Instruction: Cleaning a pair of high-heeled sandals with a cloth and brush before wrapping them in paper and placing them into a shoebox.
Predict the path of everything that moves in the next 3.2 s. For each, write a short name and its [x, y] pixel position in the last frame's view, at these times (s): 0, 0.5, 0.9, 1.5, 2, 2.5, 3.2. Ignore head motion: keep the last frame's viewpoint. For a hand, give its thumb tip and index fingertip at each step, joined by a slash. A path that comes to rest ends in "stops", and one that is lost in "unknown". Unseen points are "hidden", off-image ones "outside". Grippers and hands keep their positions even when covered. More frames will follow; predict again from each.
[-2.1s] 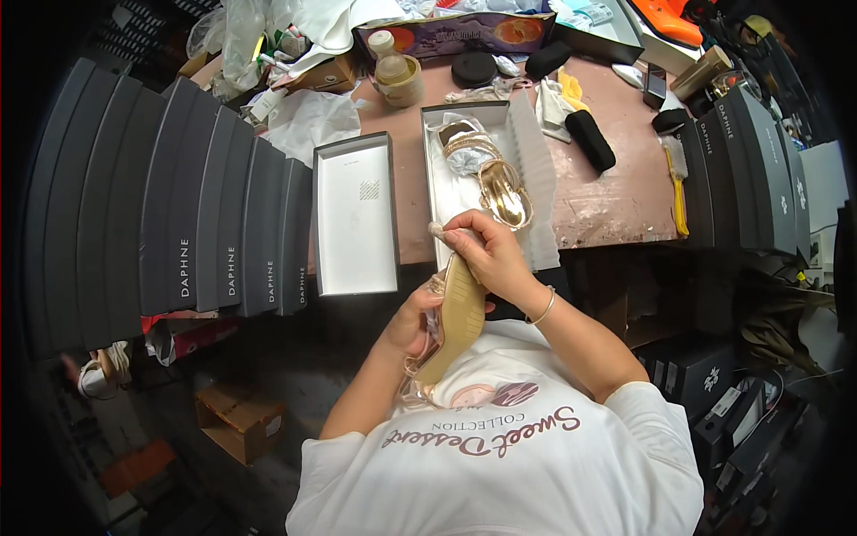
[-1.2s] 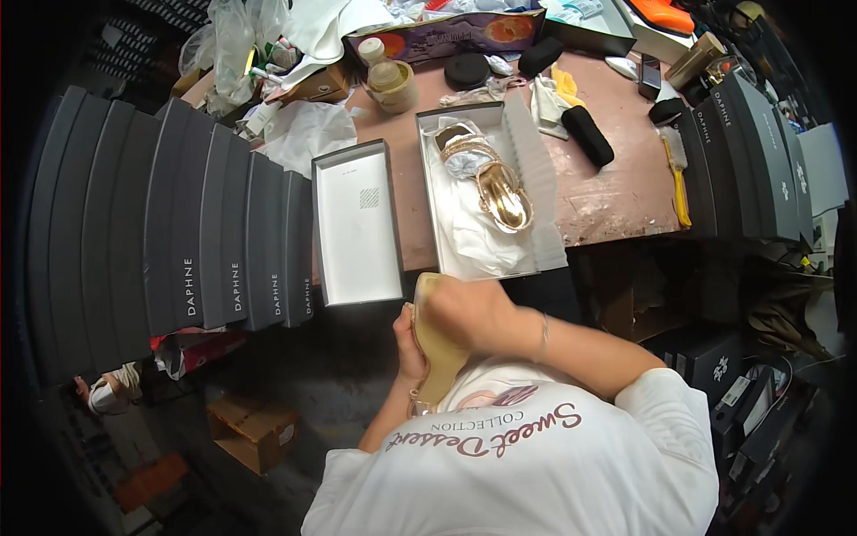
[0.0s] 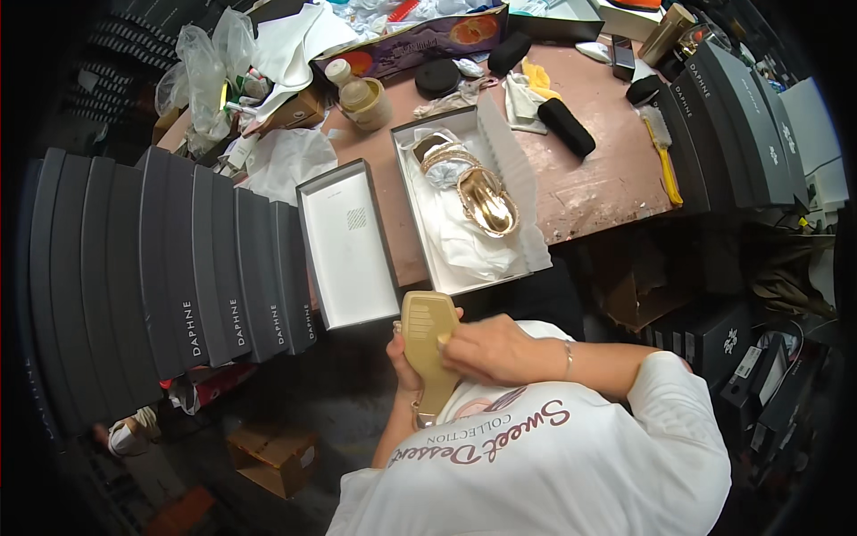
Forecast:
gold high-heeled sandal: [430, 351] [434, 356] [433, 352] [431, 348] [439, 354] [450, 365] [446, 357]
small yellow rubber eraser: [443, 339] [433, 293] [435, 340] [465, 250] [461, 317] [446, 324] [462, 285]
left hand: [386, 328]/[435, 299] [390, 336]/[438, 305] [391, 330]/[436, 297] [384, 331]/[440, 292] [399, 326]/[452, 304] [418, 324]/[463, 309] [406, 340]/[458, 310]
right hand: [449, 348]/[453, 338] [444, 330]/[448, 319] [442, 349]/[442, 338] [470, 261]/[471, 257] [472, 339]/[457, 329] [475, 353]/[457, 346] [460, 312]/[457, 303]

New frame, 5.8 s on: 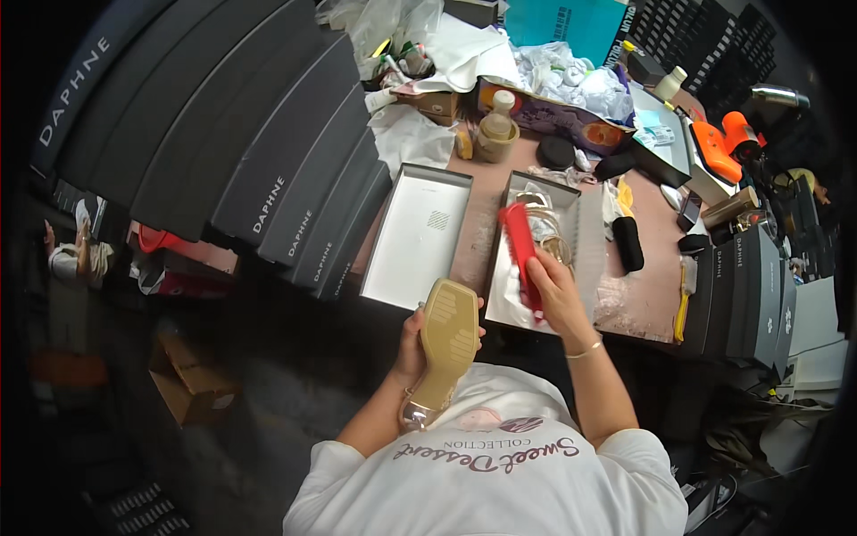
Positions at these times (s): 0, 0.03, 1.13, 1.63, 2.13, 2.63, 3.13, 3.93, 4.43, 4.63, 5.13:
gold high-heeled sandal: [445, 348] [444, 349] [433, 360] [424, 359] [424, 232] stops
gold high-heeled sandal: [544, 228] [544, 228] [544, 228] [544, 228] [544, 228] [553, 242] [495, 221] [554, 308] [464, 355] [463, 369] [462, 364]
red brush: [521, 252] [511, 263] [509, 318] [483, 282] [545, 286] [576, 288] [515, 289] [614, 256] stops
left hand: [417, 306]/[472, 307] [415, 305]/[469, 306] [398, 321]/[457, 318] [397, 310]/[443, 305] [513, 260]/[532, 245] [538, 250]/[561, 238] [467, 186]/[487, 176] [537, 356]/[565, 352] [484, 309]/[489, 286] [478, 340]/[482, 316] [478, 336]/[481, 319]
right hand: [526, 262]/[514, 253] [526, 278]/[516, 262] [519, 353]/[513, 319] [495, 311]/[488, 286] [553, 307]/[563, 281] [592, 289]/[589, 272] [552, 298]/[558, 272] [574, 258]/[573, 232] [501, 330]/[503, 301] [587, 262]/[584, 250] [608, 191]/[613, 193]

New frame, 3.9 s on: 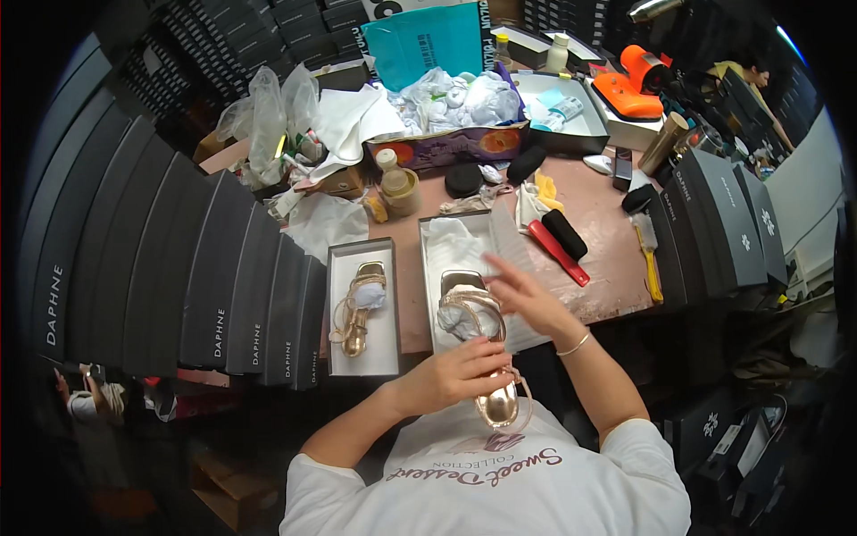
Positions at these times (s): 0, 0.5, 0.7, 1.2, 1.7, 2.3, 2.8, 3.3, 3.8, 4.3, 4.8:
gold high-heeled sandal: [478, 342] [422, 405] [433, 415] [431, 414] [434, 430] [439, 457] [439, 451] [435, 446] [439, 441] [426, 436] [447, 317]
white cleaning cloth: [528, 206] [528, 206] [528, 206] [537, 189] [484, 299] [471, 386] [493, 381] [493, 385] [470, 348] [503, 396] [508, 336]
left hand: [484, 387]/[507, 376] [427, 359]/[432, 335] [439, 385]/[441, 361] [437, 382]/[441, 364] [448, 398]/[451, 372] [460, 418]/[470, 402] [460, 420]/[469, 399] [454, 418]/[462, 396] [459, 415]/[466, 391] [433, 397]/[438, 380] [437, 276]/[434, 268]
right hand: [495, 281]/[491, 254] [449, 373]/[445, 345] [515, 277]/[510, 266] [533, 189]/[540, 188] [504, 296]/[499, 280] [477, 414]/[456, 402] [482, 412]/[462, 399] [488, 411]/[470, 399] [481, 365]/[471, 354] [502, 391]/[494, 380] [520, 313]/[509, 310]

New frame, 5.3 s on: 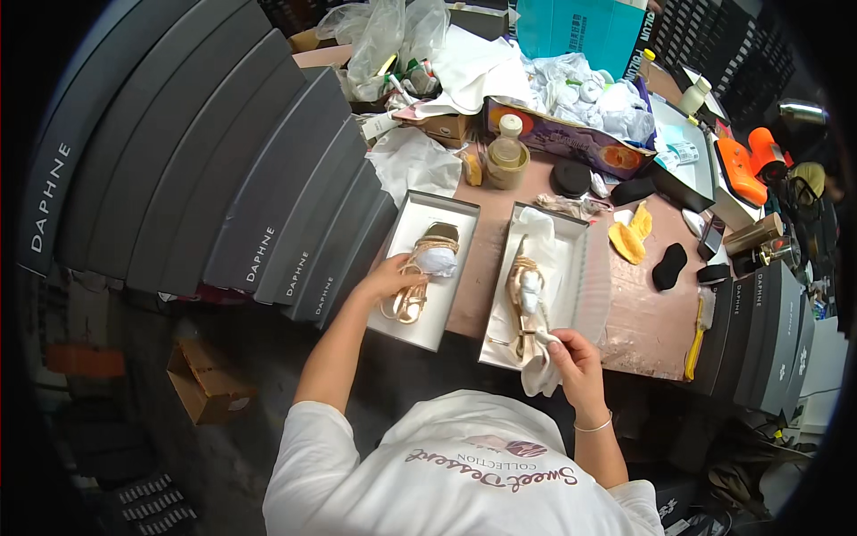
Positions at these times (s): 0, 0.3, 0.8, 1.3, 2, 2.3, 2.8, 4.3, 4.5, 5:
gold high-heeled sandal: [426, 268] [443, 355] [445, 429] [445, 445] [451, 439] [450, 426] [432, 365] [463, 379] [432, 334] [427, 277]
white cleaning cloth: [540, 362] [505, 356] [544, 422] [553, 410] [504, 395] [531, 417] [621, 189] [598, 197] stops
left hand: [424, 278]/[412, 257] [435, 363]/[437, 319] [472, 411]/[479, 399] [482, 436]/[491, 418] [476, 435]/[486, 416] [466, 403]/[476, 394] [431, 364]/[436, 315] [446, 360]/[439, 324] [415, 308]/[416, 286] [450, 275]/[466, 274]
right hand: [550, 344]/[544, 339] [507, 349]/[504, 340] [540, 418]/[539, 410] [505, 434]/[489, 416] [519, 422]/[506, 404] [543, 435]/[533, 419] [615, 199]/[624, 172] [468, 355]/[471, 323] [487, 349]/[516, 293] [517, 330]/[518, 319]

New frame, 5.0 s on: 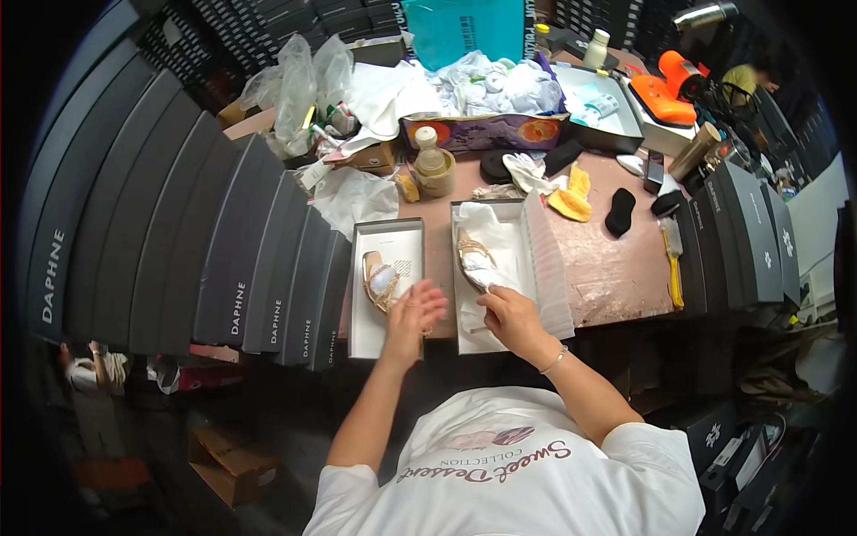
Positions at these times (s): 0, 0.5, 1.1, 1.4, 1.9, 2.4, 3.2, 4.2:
gold high-heeled sandal: [481, 268] [462, 326] [459, 317] [456, 325] [445, 400] [580, 266] [616, 303] [616, 303]
translucent white wrapping tissue: [489, 236] [489, 236] [489, 236] [489, 236] [489, 236] [491, 249] [393, 253] [440, 317]
white packing paper: hidden hidden hidden hidden hidden [510, 281] [510, 281] [507, 299]
ribbed white foam sheet: [548, 265] [548, 265] [548, 265] [548, 265] [548, 265] [548, 265] [548, 265] [586, 253]
left hand: [409, 286]/[426, 282] [414, 307]/[473, 307] [430, 322]/[465, 321] [426, 335]/[460, 326] [453, 343]/[477, 353] [470, 283]/[480, 263] [370, 287]/[380, 267] [467, 321]/[478, 276]
right hand: [488, 316]/[485, 305] [519, 345]/[518, 339] [450, 397]/[460, 339] [435, 395]/[437, 331] [496, 380]/[456, 355] [587, 277]/[598, 240] [423, 282]/[417, 238] [646, 257]/[652, 227]

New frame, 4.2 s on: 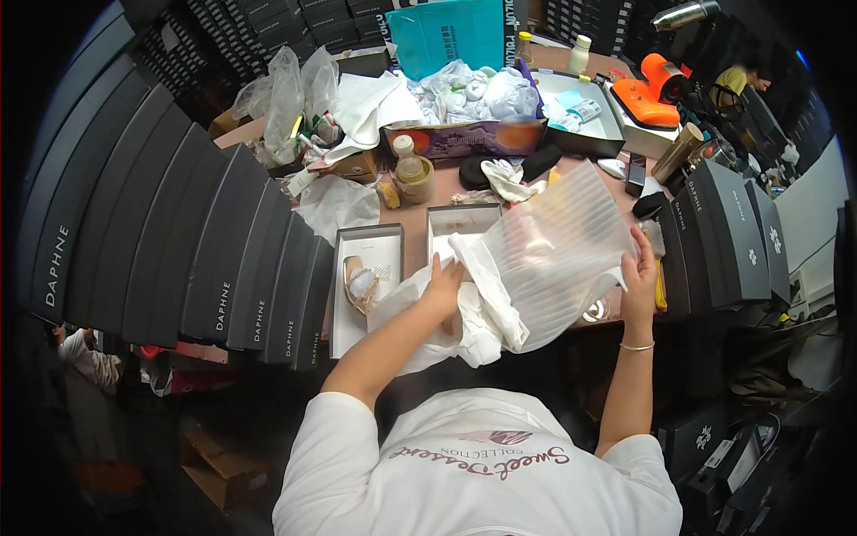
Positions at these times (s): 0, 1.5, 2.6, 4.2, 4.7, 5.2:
translucent white wrapping tissue: [418, 319] [462, 260] [416, 268] [450, 285] [441, 281] [440, 308]
white packing paper: [485, 301] [523, 307] [467, 278] [471, 326] stops
ribbed white foam sheet: [560, 255] [526, 261] [526, 261] [497, 263] [476, 243] [476, 243]
open shoebox: [465, 255] [465, 255] [465, 255] [464, 285] [454, 290] [454, 290]
left hand: [447, 324]/[458, 280] [389, 229]/[405, 219] [421, 298]/[403, 285] [425, 282]/[406, 262] [430, 301]/[432, 285] [380, 302]/[387, 300]
right hand: [622, 257]/[628, 228] [514, 262]/[506, 240] [459, 327]/[445, 287] [486, 281]/[509, 247] [452, 269]/[457, 262] [484, 274]/[493, 267]

